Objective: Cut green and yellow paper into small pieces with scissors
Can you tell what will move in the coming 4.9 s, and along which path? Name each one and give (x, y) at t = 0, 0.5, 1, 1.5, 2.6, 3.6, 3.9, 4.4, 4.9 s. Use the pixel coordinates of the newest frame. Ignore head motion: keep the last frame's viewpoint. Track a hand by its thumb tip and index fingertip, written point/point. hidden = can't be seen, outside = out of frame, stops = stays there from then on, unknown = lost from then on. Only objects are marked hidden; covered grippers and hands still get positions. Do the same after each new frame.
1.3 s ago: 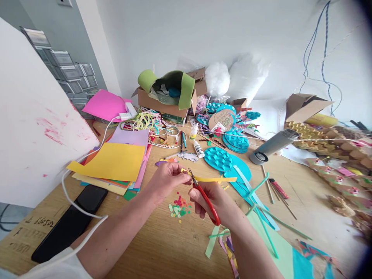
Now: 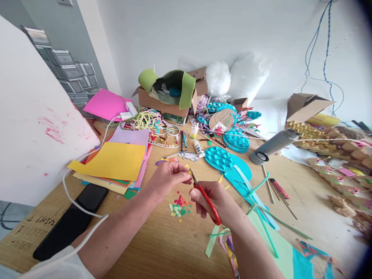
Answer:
small yellow paper piece: (187, 167) (187, 168) (189, 169) (190, 169) (190, 173) stops

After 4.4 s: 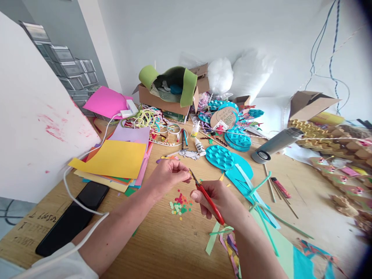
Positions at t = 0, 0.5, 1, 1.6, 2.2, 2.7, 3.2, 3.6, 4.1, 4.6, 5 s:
red-handled scissors: (207, 197) (207, 198) (207, 198) (220, 187) (241, 181) (258, 185) (236, 179) (262, 189) (282, 201) (292, 201) (297, 205)
small yellow paper piece: (192, 174) (190, 173) (191, 174) (192, 174) hidden hidden (186, 180) hidden hidden hidden hidden
left hand: (192, 175)/(191, 177) (191, 176)/(188, 177) (193, 176)/(191, 177) (193, 173)/(194, 173) (184, 192)/(185, 197) (174, 194)/(174, 201) (179, 182)/(187, 180) (175, 190)/(179, 194) (173, 206)/(173, 212) (175, 207)/(175, 210) (173, 204)/(175, 209)
right hand: (187, 196)/(201, 205) (187, 195)/(201, 205) (187, 196)/(200, 206) (195, 184)/(206, 176) (214, 173)/(221, 174) (226, 172)/(232, 176) (210, 171)/(216, 173) (227, 174)/(233, 178) (241, 180)/(245, 184) (246, 181)/(250, 184) (249, 182)/(253, 186)

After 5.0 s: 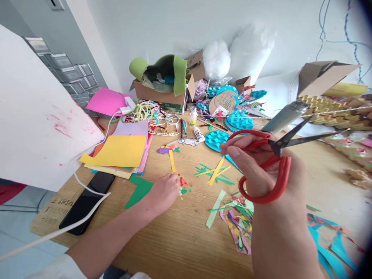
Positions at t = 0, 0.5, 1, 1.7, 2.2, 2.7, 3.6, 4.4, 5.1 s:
red-handled scissors: (271, 157) (243, 160) (241, 158) (233, 160) (230, 162) (222, 164) (205, 166) stops
small yellow paper piece: hidden (194, 154) (211, 154) (207, 153) (206, 156) (198, 147) (195, 140) (196, 140) (193, 141)
left hand: (174, 187)/(176, 191) (193, 156)/(192, 159) (211, 155)/(209, 159) (206, 154)/(205, 158) (206, 157)/(203, 161) (201, 145)/(199, 149) (196, 139)/(197, 142) (196, 140)/(197, 143) (195, 141)/(193, 144)
right hand: (228, 145)/(234, 149) (214, 149)/(219, 151) (214, 150)/(219, 152) (207, 153)/(213, 153) (207, 155)/(211, 153) (203, 147)/(204, 158) (187, 153)/(196, 172) (184, 158)/(200, 171) (184, 159)/(198, 172)

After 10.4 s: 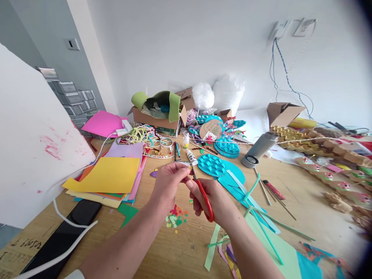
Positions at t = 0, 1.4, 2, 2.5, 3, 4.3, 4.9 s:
red-handled scissors: (203, 195) (203, 195) (202, 195) (203, 196) (203, 197) (221, 189) (218, 189)
left hand: (192, 169)/(190, 172) (191, 169)/(191, 171) (191, 169)/(191, 171) (191, 170)/(190, 171) (191, 170)/(190, 172) (164, 199)/(167, 197) (165, 196)/(167, 199)
right hand: (182, 183)/(191, 199) (182, 183)/(192, 200) (182, 184)/(192, 201) (182, 185)/(193, 201) (182, 186)/(194, 202) (201, 174)/(211, 198) (196, 176)/(206, 196)

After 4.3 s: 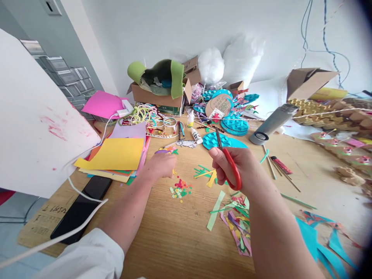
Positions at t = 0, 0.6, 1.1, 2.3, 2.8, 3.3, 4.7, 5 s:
red-handled scissors: (228, 161) (224, 162) (214, 158) (215, 158) (228, 150) (244, 148) (206, 167) (205, 167)
yellow paper strip: (174, 172) (177, 170) (188, 166) (198, 152) (192, 153) (191, 151) (172, 128) (176, 130)
left hand: (169, 175)/(172, 173) (170, 172)/(172, 175) (185, 157)/(184, 157) (200, 151)/(196, 152) (198, 146)/(193, 143) (196, 156)/(190, 160) (186, 134)/(184, 140) (189, 137)/(187, 143)
right hand: (206, 147)/(216, 171) (201, 149)/(211, 170) (193, 150)/(200, 161) (196, 155)/(201, 151) (206, 145)/(210, 145) (220, 138)/(223, 140) (187, 160)/(197, 175) (186, 160)/(197, 174)

